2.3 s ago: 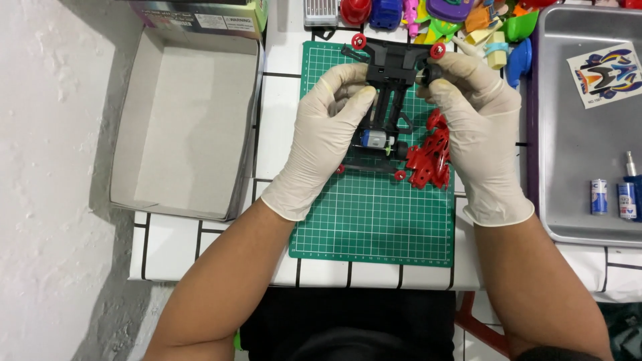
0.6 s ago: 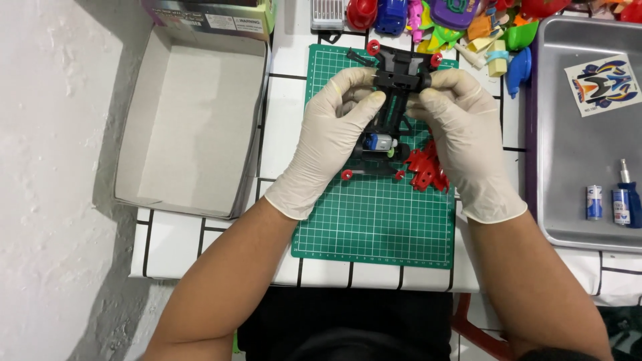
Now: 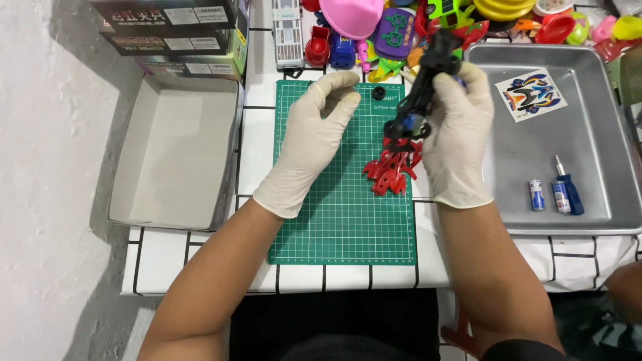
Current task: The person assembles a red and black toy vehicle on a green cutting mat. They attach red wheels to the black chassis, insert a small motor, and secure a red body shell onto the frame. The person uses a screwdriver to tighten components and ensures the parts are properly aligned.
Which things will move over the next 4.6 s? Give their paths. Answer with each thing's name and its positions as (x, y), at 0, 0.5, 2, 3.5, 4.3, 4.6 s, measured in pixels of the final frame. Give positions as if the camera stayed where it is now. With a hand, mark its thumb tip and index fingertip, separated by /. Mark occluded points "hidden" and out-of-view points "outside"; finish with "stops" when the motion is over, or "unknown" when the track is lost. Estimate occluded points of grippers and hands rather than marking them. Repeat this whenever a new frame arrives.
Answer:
black toy car chassis: (421, 92) (454, 81) (356, 128) stops
small black wheel: (452, 66) (491, 62) (385, 97) (385, 99) stops
small black wheel: (378, 93) (385, 92) (328, 105) stops
left hand: (360, 95)/(359, 78) (375, 99)/(375, 86) (342, 115)/(327, 89) (345, 117)/(329, 96) stops
right hand: (433, 74)/(454, 66) (466, 65)/(482, 63) (366, 107)/(385, 100) (368, 109)/(386, 106) stops

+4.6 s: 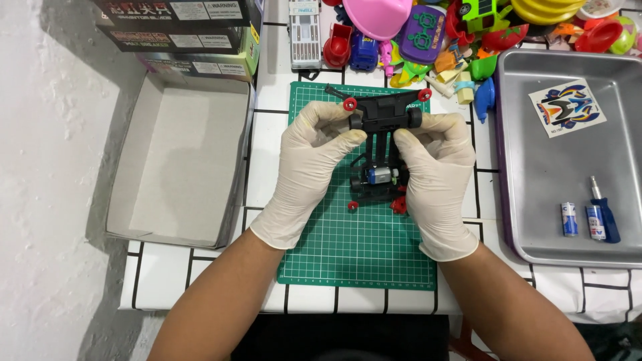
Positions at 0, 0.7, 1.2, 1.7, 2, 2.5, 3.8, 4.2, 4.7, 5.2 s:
black toy car chassis: (380, 149) (382, 137) (379, 132) (375, 130) (374, 130) (383, 145) (375, 160) (345, 186) (345, 182) (349, 185)
small black wheel: (414, 118) (420, 110) (413, 103) (409, 101) (407, 101) (416, 126) (408, 138) (396, 146) (383, 154) (372, 161)
small black wheel: (355, 122) (358, 108) (352, 103) (348, 100) (346, 99) (372, 114) (371, 121) (332, 152) (331, 153) hidden
left hand: (370, 133)/(351, 111) (379, 138)/(377, 132) (368, 137)/(373, 126) (367, 134)/(370, 129) (364, 134)/(366, 130) (378, 149)/(376, 146) (383, 145)/(378, 160) (293, 103)/(304, 99) (308, 109)/(316, 110) (359, 163)/(356, 129)
right hand: (393, 129)/(414, 124) (397, 125)/(428, 88) (407, 130)/(445, 93) (408, 125)/(436, 98) (414, 125)/(429, 97) (397, 138)/(413, 85) (395, 137)/(403, 102) (360, 164)/(353, 140) (358, 161)/(348, 140) (409, 129)/(404, 117)

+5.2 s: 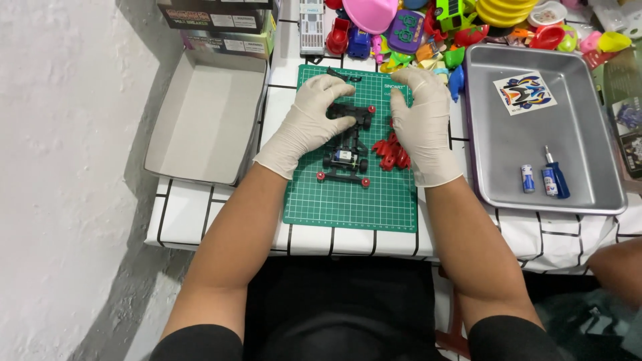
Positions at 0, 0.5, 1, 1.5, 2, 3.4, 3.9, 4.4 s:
black toy car chassis: (347, 141) (349, 130) (343, 128) (337, 113) (341, 101) (358, 22) stops
red car body shell: (392, 150) (392, 150) (392, 150) (392, 150) (392, 150) (392, 150) (406, 133) (411, 108)
small black wheel: (366, 121) (366, 109) (366, 107) (365, 99) (364, 98) (368, 91) stops
left hand: (355, 123)/(353, 93) (346, 108)/(349, 84) (348, 112)/(353, 91) (352, 106)/(350, 84) (351, 103)/(348, 79) (398, 165)/(388, 129) (399, 161)/(388, 131) (401, 139)/(398, 98)
right hand: (395, 90)/(390, 77) (413, 84)/(410, 71) (429, 86)/(425, 74) (449, 74)/(442, 61) (451, 74)/(445, 55) (418, 147)/(423, 153) stops

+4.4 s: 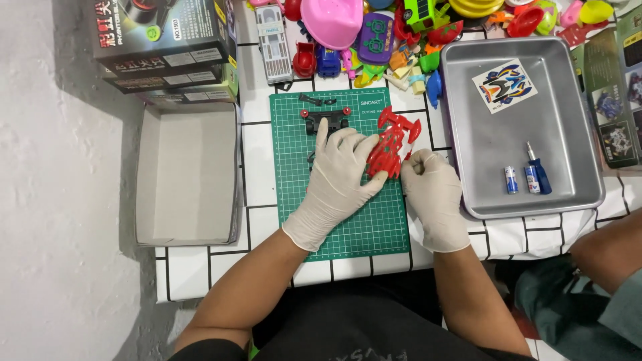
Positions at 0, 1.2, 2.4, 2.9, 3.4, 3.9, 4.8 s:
red car body shell: (391, 143) (344, 110) (327, 112) (335, 116) (338, 117) (342, 117) (339, 111)
small red wing piece: hidden (365, 121) (349, 142) (348, 143) (350, 142) stops
left hand: (384, 173)/(376, 136) (344, 128)/(333, 105) (334, 131)/(325, 121) (340, 134)/(331, 125) (344, 138)/(335, 124) (348, 139)/(337, 127) (351, 143)/(338, 116)
right hand: (405, 166)/(407, 171) (358, 128)/(364, 130) (351, 146)/(354, 148) (351, 145)/(356, 151) (353, 144)/(358, 150) (354, 146)/(359, 150) (358, 138)/(361, 143)

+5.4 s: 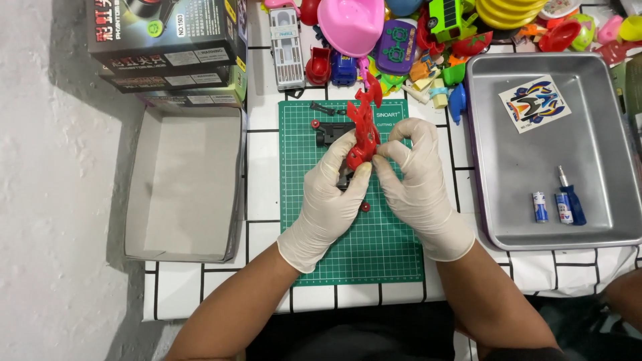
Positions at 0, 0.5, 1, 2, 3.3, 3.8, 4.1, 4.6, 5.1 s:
red car body shell: (363, 125) (348, 122) (360, 128) (361, 129) (396, 146) (383, 153) (384, 129) stops
small red wing piece: (373, 154) (364, 176) (361, 183) (362, 180) (395, 178) (380, 186) stops
long black plastic clip: (322, 108) (322, 108) (322, 108) (322, 108) (322, 108) (322, 108) (322, 108) (321, 109) (343, 135)
left hand: (369, 164)/(358, 133) (348, 151)/(339, 122) (361, 154)/(348, 113) (364, 157)/(348, 114) (314, 151)/(312, 133) (312, 147)/(310, 133) (313, 145)/(311, 131) (304, 147)/(307, 125) (330, 148)/(322, 126)
right hand: (378, 153)/(382, 160) (394, 145)/(392, 133) (374, 157)/(382, 123) (368, 172)/(380, 124) (399, 167)/(408, 140) (390, 185)/(397, 152) (380, 148)/(373, 132) (331, 109)/(331, 110) (364, 134)/(360, 131)

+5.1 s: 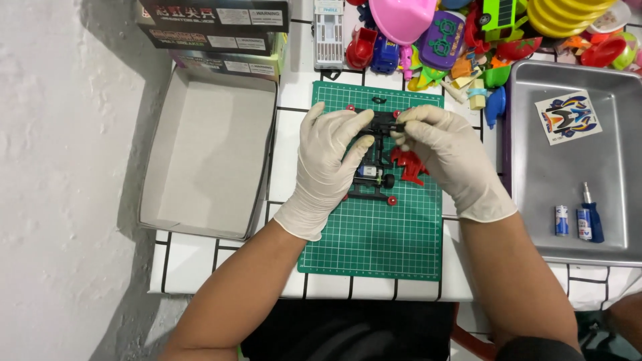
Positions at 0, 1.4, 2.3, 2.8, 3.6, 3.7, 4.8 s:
red car body shell: (409, 160) (409, 160) (409, 160) (409, 160) (409, 160) (409, 160) (432, 141)
long black plastic clip: (385, 124) (370, 146) (375, 142) (369, 144) (368, 144) (368, 144) (373, 147)
left hand: (372, 136)/(369, 112) (358, 154)/(371, 130) (360, 153)/(372, 141) (360, 153)/(364, 139) stops
right hand: (406, 126)/(402, 123) (382, 149)/(382, 144) (395, 149)/(387, 140) (379, 152)/(377, 142) (379, 148)/(377, 142) (378, 148)/(377, 141) (408, 182)/(423, 137)

